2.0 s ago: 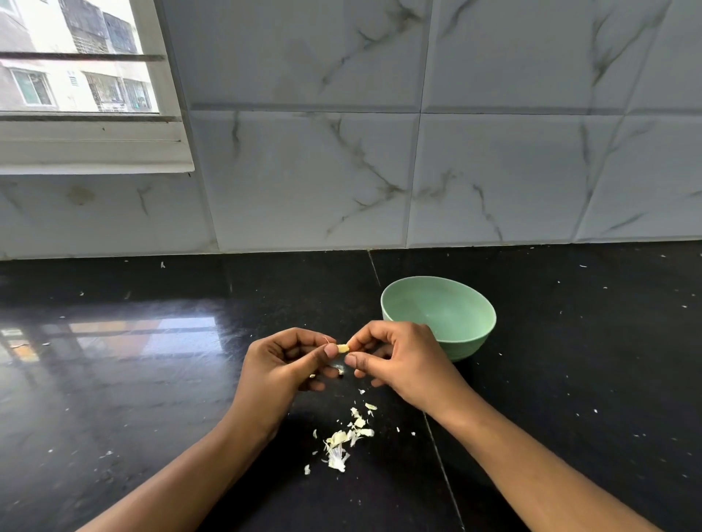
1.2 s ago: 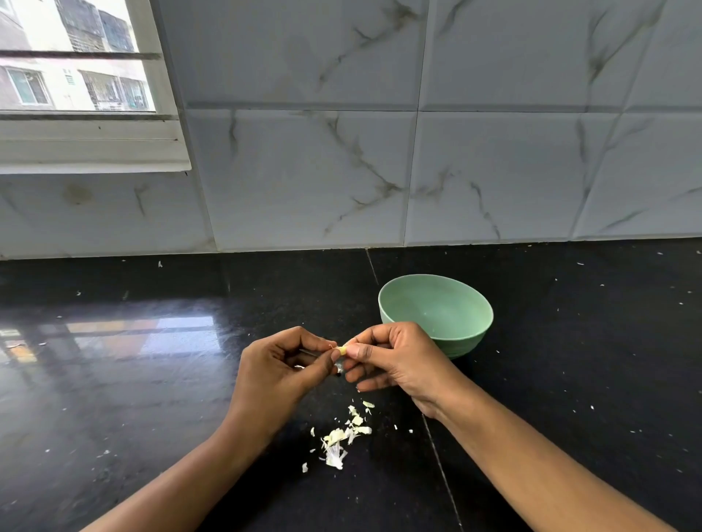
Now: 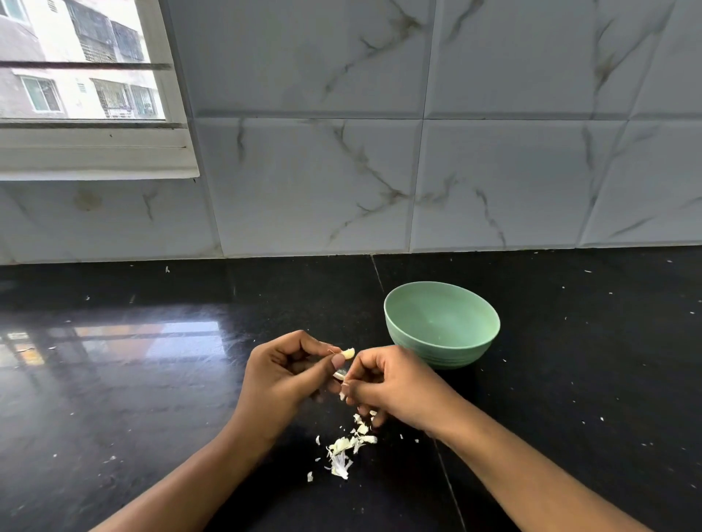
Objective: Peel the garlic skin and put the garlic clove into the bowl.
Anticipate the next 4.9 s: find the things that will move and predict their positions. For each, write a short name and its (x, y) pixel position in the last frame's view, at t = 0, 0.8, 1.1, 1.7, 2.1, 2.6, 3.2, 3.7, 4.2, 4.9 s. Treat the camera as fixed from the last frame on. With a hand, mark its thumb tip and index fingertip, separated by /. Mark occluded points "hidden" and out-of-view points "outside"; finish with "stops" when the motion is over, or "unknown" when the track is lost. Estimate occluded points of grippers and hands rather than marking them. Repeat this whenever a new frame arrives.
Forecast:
small yellowish garlic clove: (347, 353) (340, 349) (343, 355) (347, 361) (345, 357) (342, 353) (354, 349) (344, 360) (330, 342) (336, 348)
left hand: (344, 362)/(337, 362) (337, 353)/(328, 355) (344, 361)/(331, 363) (348, 366)/(340, 364) (350, 365)/(338, 360) (347, 364)/(330, 361) (324, 389)/(339, 374) (343, 370)/(351, 357) (327, 349)/(335, 342) (333, 353)/(338, 354)
right hand: (339, 389)/(345, 394) (357, 374)/(357, 378) (345, 365)/(344, 354) (345, 363)/(348, 361) (338, 366)/(350, 362) (351, 359)/(354, 360) (356, 349)/(358, 350) (343, 356)/(348, 369) (349, 368)/(351, 363) (353, 369)/(335, 346)

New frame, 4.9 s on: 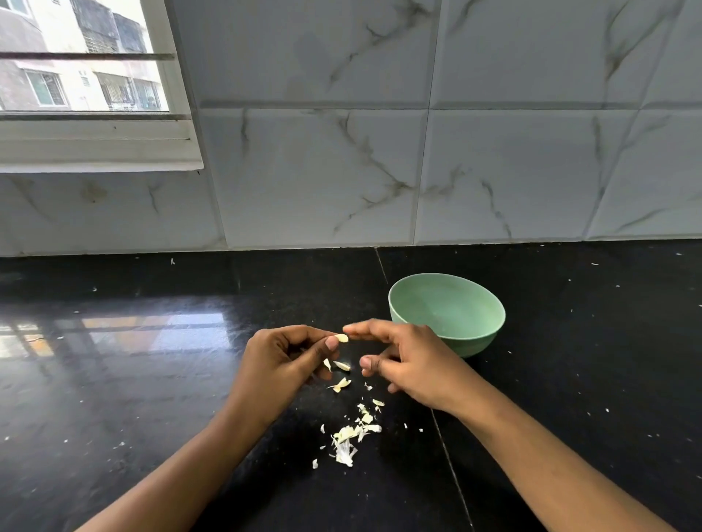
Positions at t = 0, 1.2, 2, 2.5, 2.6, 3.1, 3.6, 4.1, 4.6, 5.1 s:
small yellowish garlic clove: (341, 338) (351, 345) (341, 338) (344, 345) (345, 346) (348, 351) (348, 345) (340, 344) (344, 349) (353, 352)
left hand: (337, 342)/(343, 343) (344, 352)/(352, 352) (338, 351)/(346, 348) (347, 358)/(344, 353) (349, 360)/(344, 354) (347, 356)/(348, 353) (345, 358)/(355, 341) (347, 359)/(351, 349) (355, 363)/(349, 355) (353, 358)/(353, 350)
right hand: (357, 358)/(340, 336) (351, 348)/(348, 345) (355, 345)/(362, 347) (358, 354)/(362, 357) (359, 354)/(345, 340) (353, 346)/(350, 355) (349, 346)/(344, 338) (346, 340)/(360, 353) (351, 348)/(346, 354) (347, 352)/(354, 355)

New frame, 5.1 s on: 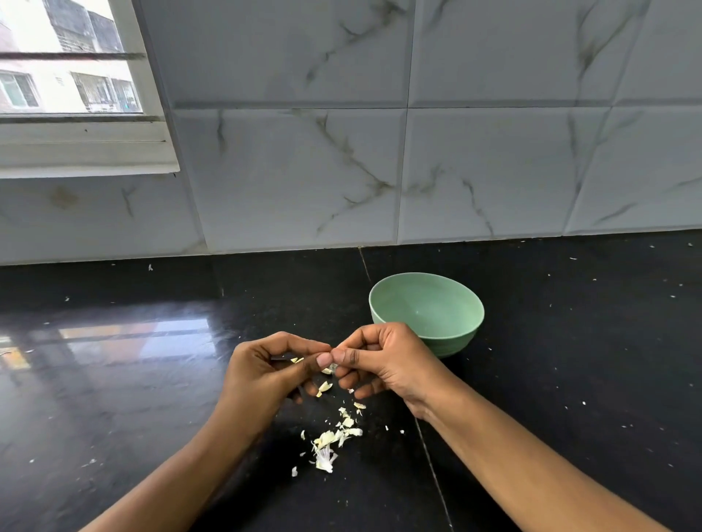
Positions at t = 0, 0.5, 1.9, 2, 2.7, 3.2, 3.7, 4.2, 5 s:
green bowl: (427, 310) (427, 310) (427, 310) (427, 310) (449, 324) (435, 322) stops
small yellowish garlic clove: (331, 355) (333, 346) (425, 276) (436, 273) (439, 338) hidden hidden hidden hidden
piece of garlic skin: (325, 388) (325, 388) (325, 388) (325, 388) (325, 388) (325, 388) (325, 388) (319, 395) (357, 417)
left hand: (331, 362)/(331, 354) (301, 332)/(309, 337) (365, 297)/(363, 289) (390, 295)/(386, 286) (386, 327)/(399, 279) (395, 306)/(390, 291) (288, 347)/(298, 327) (304, 382)/(313, 367) (329, 418)/(332, 416)
right hand: (326, 356)/(332, 359) (331, 348)/(335, 345) (423, 279)/(428, 271) (435, 275)/(438, 269) (448, 321)/(431, 317) (426, 286)/(420, 282) (337, 355)/(321, 355) (326, 387)/(321, 389) (372, 402)/(350, 412)

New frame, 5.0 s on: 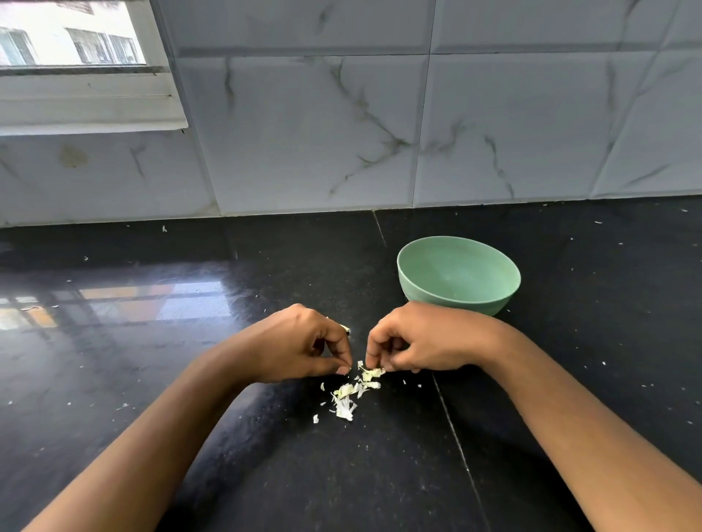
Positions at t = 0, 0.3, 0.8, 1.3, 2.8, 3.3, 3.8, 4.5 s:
slender pale garlic clove: (344, 328) (344, 328) (344, 328) (344, 328) (368, 320) (374, 321) (368, 321) (353, 295)
left hand: (348, 372)/(351, 370) (343, 387)/(364, 377) (330, 357)/(350, 359) (319, 320)/(325, 305) (350, 340)/(357, 320) (355, 342)/(359, 313) (354, 345)/(353, 312) (356, 304)/(354, 290)
right hand: (391, 358)/(369, 367) (396, 356)/(375, 370) (397, 328)/(367, 337) (346, 320)/(340, 307) (361, 318)/(354, 318) (368, 314)/(362, 317) (373, 317)/(366, 321) (354, 304)/(353, 301)

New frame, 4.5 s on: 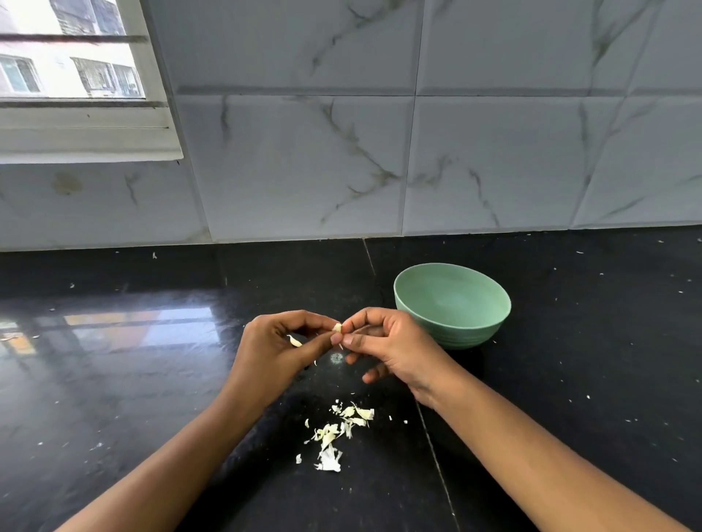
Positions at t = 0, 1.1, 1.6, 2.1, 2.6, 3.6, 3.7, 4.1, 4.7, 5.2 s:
slender pale garlic clove: (338, 329) (346, 335) (340, 339) (342, 341) (346, 338) (345, 339) (346, 339) (349, 339) (342, 332) (347, 336)
left hand: (341, 338)/(340, 324) (347, 341)/(352, 331) (344, 351)/(344, 338) (347, 353)/(347, 327) (343, 351)/(344, 341) (342, 349)/(342, 347) (343, 349)/(343, 346) (347, 348)/(347, 345) (341, 338)/(340, 341) (344, 343)/(344, 345)
right hand: (339, 338)/(338, 335) (341, 355)/(347, 359) (368, 359)/(351, 369) (343, 334)/(346, 340) (345, 333)/(342, 333) (348, 333)/(344, 341) (349, 334)/(345, 342) (346, 338)/(347, 344) (363, 349)/(353, 353) (352, 337)/(352, 338)

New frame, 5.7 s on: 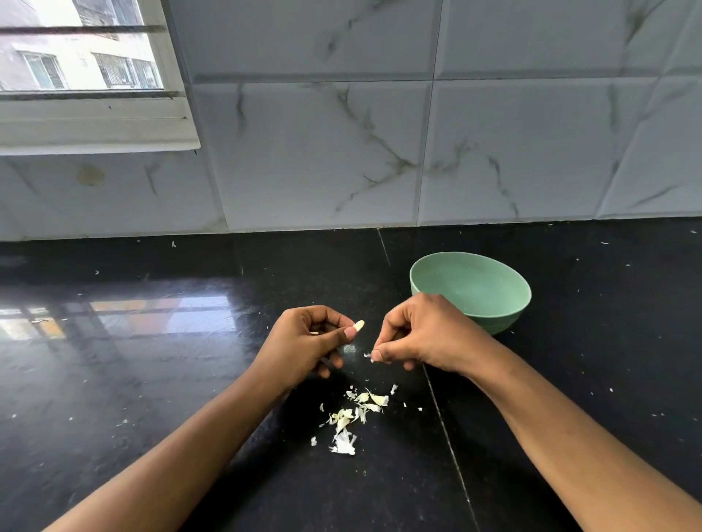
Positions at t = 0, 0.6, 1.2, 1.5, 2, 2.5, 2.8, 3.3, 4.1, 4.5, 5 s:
slender pale garlic clove: (358, 326) (361, 330) (365, 331) (368, 332) (368, 341) (361, 321) (361, 322) (359, 322) (353, 323) (352, 324) (358, 324)
left hand: (356, 331)/(352, 333) (360, 332)/(357, 335) (359, 330)/(359, 326) (363, 330)/(363, 328) (355, 328)/(355, 327) (362, 330)/(359, 332) (362, 327)/(361, 325) (356, 324)/(360, 327) (350, 319)/(354, 320) (348, 320)/(353, 316) (354, 323)/(359, 323)
right hand: (369, 356)/(379, 355) (361, 330)/(365, 333) (365, 329)/(364, 340) (369, 330)/(371, 341) (375, 334)/(377, 341) (366, 320)/(369, 328) (367, 319)/(369, 334) (359, 317)/(365, 338) (371, 307)/(376, 315) (382, 329)/(365, 335) (358, 329)/(363, 329)

